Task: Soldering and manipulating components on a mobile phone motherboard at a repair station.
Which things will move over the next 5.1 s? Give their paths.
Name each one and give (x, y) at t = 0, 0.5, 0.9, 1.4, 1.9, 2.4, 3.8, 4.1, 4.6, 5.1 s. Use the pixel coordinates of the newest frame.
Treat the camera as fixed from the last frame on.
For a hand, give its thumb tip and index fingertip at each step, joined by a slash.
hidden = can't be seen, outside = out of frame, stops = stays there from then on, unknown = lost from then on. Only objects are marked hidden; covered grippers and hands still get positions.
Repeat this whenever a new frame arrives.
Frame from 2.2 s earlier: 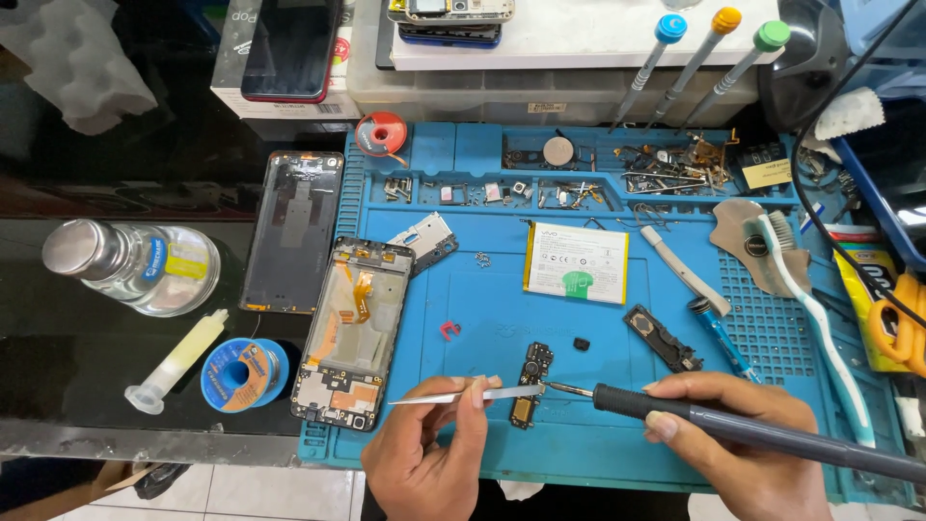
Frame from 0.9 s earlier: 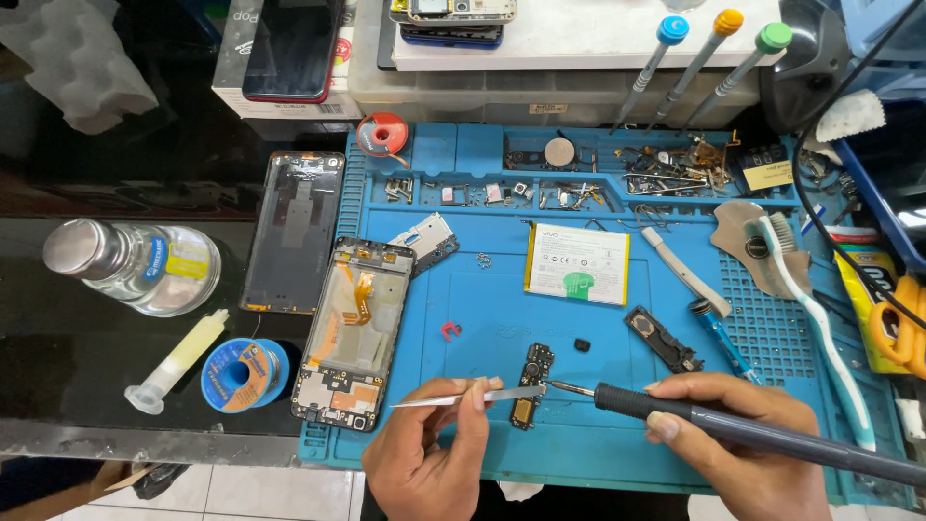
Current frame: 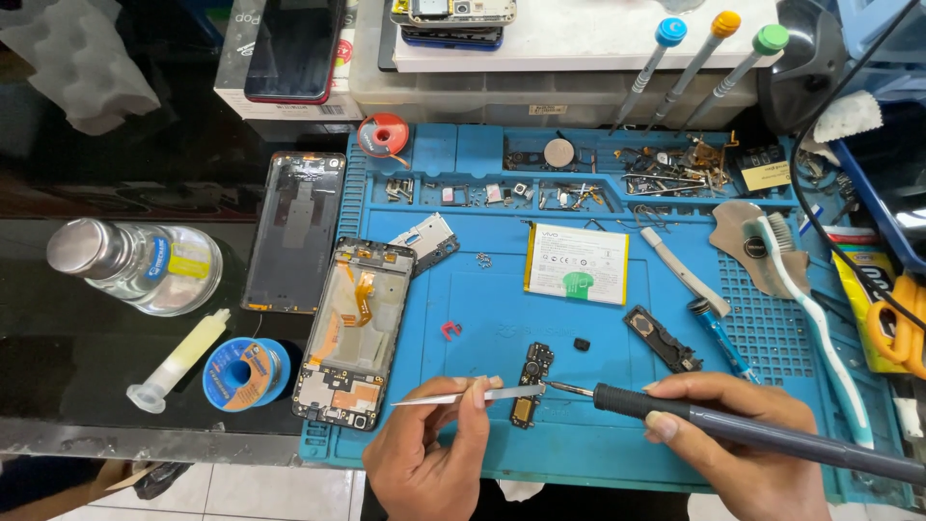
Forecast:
silver metal tweezers: (467, 397) (467, 396) (468, 396) (460, 393) (446, 393) (466, 389) stops
dark gray soldering iron: (732, 427) (732, 426) (738, 427) (742, 477) (748, 479) (748, 476) (700, 477) stops
left hand: (478, 389)/(467, 381) (478, 388)/(465, 381) (478, 388)/(464, 378) (465, 389)/(457, 381) (446, 387)/(441, 379) (477, 387)/(468, 376) stops
right hand: (654, 413)/(653, 394) (655, 414)/(654, 395) (665, 410)/(665, 389) (685, 464)/(692, 432) (704, 465)/(706, 432) (701, 462)/(702, 432) (649, 466)/(657, 427) stops

